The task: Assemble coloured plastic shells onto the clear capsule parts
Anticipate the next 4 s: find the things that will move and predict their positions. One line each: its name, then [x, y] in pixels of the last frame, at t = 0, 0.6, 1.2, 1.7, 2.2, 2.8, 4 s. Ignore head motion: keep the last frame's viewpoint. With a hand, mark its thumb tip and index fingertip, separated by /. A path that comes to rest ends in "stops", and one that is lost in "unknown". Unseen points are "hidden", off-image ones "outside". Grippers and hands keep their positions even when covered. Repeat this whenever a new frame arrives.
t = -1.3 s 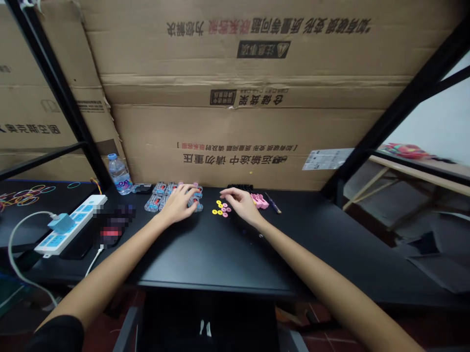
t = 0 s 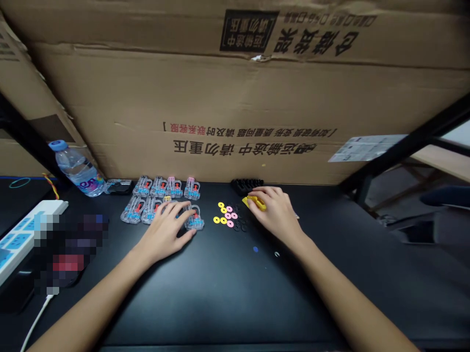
yellow plastic shell: [251, 202] [233, 212] [208, 241] stops
clear capsule part with yellow tip: [194, 219] [191, 215] [189, 209] stops
small yellow ring: [217, 220] [217, 220] [217, 220] [215, 225] [214, 229] stops
left hand: [193, 228]/[197, 213] [192, 229]/[200, 211] [211, 260]/[210, 225] [211, 256]/[211, 228] [210, 252]/[211, 225] stops
right hand: [249, 199]/[248, 197] [233, 207]/[234, 214] [218, 225]/[211, 216] [216, 226]/[210, 226] [217, 227]/[208, 223] [215, 227]/[208, 228] [219, 223]/[214, 222]

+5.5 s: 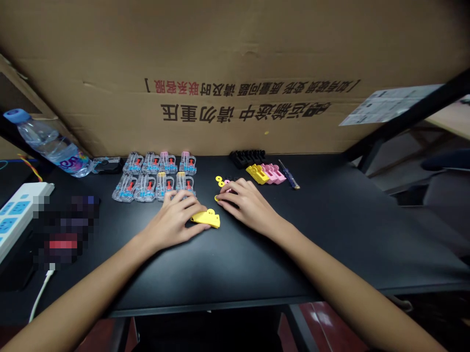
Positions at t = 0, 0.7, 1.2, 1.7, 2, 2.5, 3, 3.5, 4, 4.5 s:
yellow plastic shell: [207, 219] [208, 217] [208, 218] [209, 218] [208, 218] [216, 215] [217, 213] [216, 202] [211, 199] [210, 197]
clear capsule part with yellow tip: [185, 185] [185, 185] [185, 185] [185, 185] [185, 185] [185, 185] [190, 195] [191, 201] stops
small yellow ring: [217, 198] [216, 203] [216, 208] [211, 212] hidden hidden hidden hidden hidden hidden
left hand: [210, 226]/[207, 213] [205, 224]/[207, 215] [207, 224]/[211, 215] [208, 226]/[209, 215] [207, 227]/[204, 209] [202, 215]/[198, 213] [194, 207]/[195, 205] [196, 214]/[193, 182] [198, 217]/[196, 184] [198, 216]/[196, 185]
right hand: [218, 201]/[215, 199] [220, 204]/[213, 204] [215, 208]/[211, 207] [211, 212]/[208, 213] [209, 212]/[207, 212] [217, 201]/[212, 199] [214, 208]/[217, 204] [223, 204]/[212, 202] [224, 212]/[211, 212] [225, 212]/[215, 214]

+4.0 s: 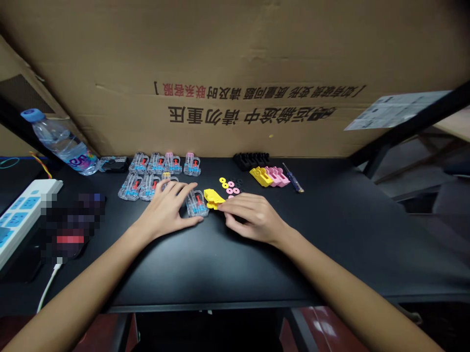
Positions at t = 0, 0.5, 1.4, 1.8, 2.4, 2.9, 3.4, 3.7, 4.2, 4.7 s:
yellow plastic shell: [214, 199] [214, 198] [212, 196] [216, 207] [216, 213] [215, 215] [211, 215] stops
clear capsule part with yellow tip: [196, 203] [196, 204] [197, 207] [196, 208] [194, 210] [197, 215] stops
left hand: [201, 217]/[200, 185] [202, 217]/[200, 186] [200, 223]/[202, 187] [202, 223]/[200, 189] [206, 229]/[202, 191] [208, 236]/[206, 194] stops
right hand: [227, 213]/[215, 213] [228, 213]/[218, 215] [231, 207]/[210, 200] [230, 207]/[211, 205] [218, 218]/[209, 211] [219, 219]/[205, 208] [214, 223]/[200, 206] stops

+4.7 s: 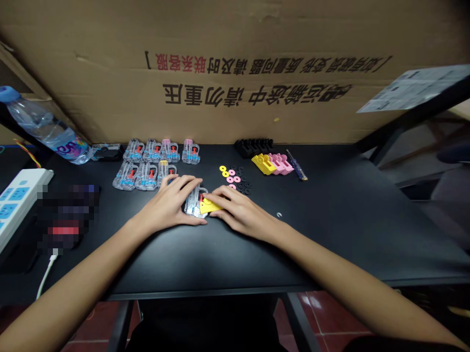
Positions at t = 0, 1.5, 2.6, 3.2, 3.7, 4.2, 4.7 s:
yellow plastic shell: [211, 205] [217, 183] [224, 177] [223, 175] [217, 184] [220, 176] [209, 183]
clear capsule part with yellow tip: [195, 202] [203, 179] [206, 175] [205, 173] [204, 178] [203, 173] [198, 177]
left hand: [205, 224]/[206, 181] [205, 190]/[202, 185] [202, 188]/[194, 200] [200, 186]/[194, 197] [203, 192]/[193, 203] [201, 191]/[194, 200] [205, 194]/[190, 205]
right hand: [213, 212]/[198, 197] [218, 189]/[214, 189] [225, 181]/[221, 188] [222, 182]/[222, 196] [218, 188]/[221, 199] [221, 186]/[223, 201] [214, 193]/[214, 181]

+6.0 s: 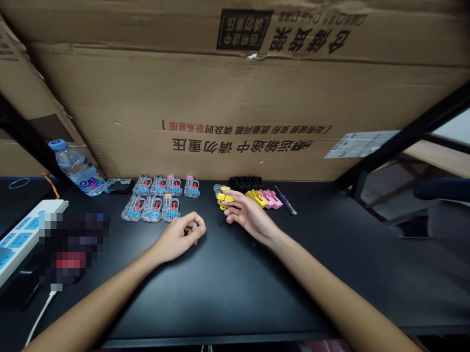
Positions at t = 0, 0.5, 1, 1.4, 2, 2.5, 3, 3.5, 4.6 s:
yellow plastic shell: [226, 197] [230, 188] [231, 187] [234, 190] [229, 188] stops
yellow plastic shell: [256, 198] hidden hidden hidden hidden [254, 197] [223, 215] [208, 230] [204, 231]
clear capsule part with yellow tip: [170, 207] [170, 207] [170, 207] [170, 207] [173, 208] [189, 218] [186, 212] stops
small yellow ring: [222, 206] [222, 206] [222, 206] [222, 206] [222, 206] [222, 206] [222, 206] [222, 206] [214, 222]
left hand: [207, 226]/[203, 231] [207, 234]/[205, 238] [205, 240]/[203, 243] [205, 240]/[204, 243] [179, 205]/[181, 204] [192, 219]/[195, 214] [199, 227]/[198, 205] [209, 247]/[208, 215] [207, 246]/[206, 219]
right hand: [231, 196]/[225, 190] [234, 190]/[226, 184] [244, 187]/[236, 179] [240, 198]/[234, 198] [239, 196]/[233, 182] [253, 194]/[254, 199] [223, 212]/[226, 222] [217, 218]/[219, 215] [216, 221]/[209, 220]

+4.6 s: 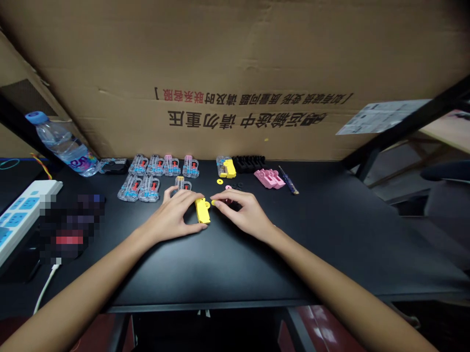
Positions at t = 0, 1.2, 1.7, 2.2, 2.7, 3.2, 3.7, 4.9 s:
yellow plastic shell: [203, 211] [205, 213] [206, 214] [207, 202] [204, 209] stops
small yellow ring: [220, 182] [220, 182] [220, 182] [220, 182] [220, 182] [214, 194] hidden [208, 212]
left hand: [206, 225]/[205, 200] [207, 230]/[209, 201] [209, 230]/[211, 200] [206, 218]/[207, 188] [207, 224]/[204, 197] [206, 227]/[205, 195] [206, 223]/[205, 199] [206, 222]/[207, 199]
right hand: [215, 202]/[208, 201] [205, 206]/[208, 199] [220, 209]/[209, 203] [210, 210]/[208, 202] [215, 200]/[212, 195] [217, 201]/[210, 194] [215, 208]/[209, 208] [205, 213]/[205, 213]

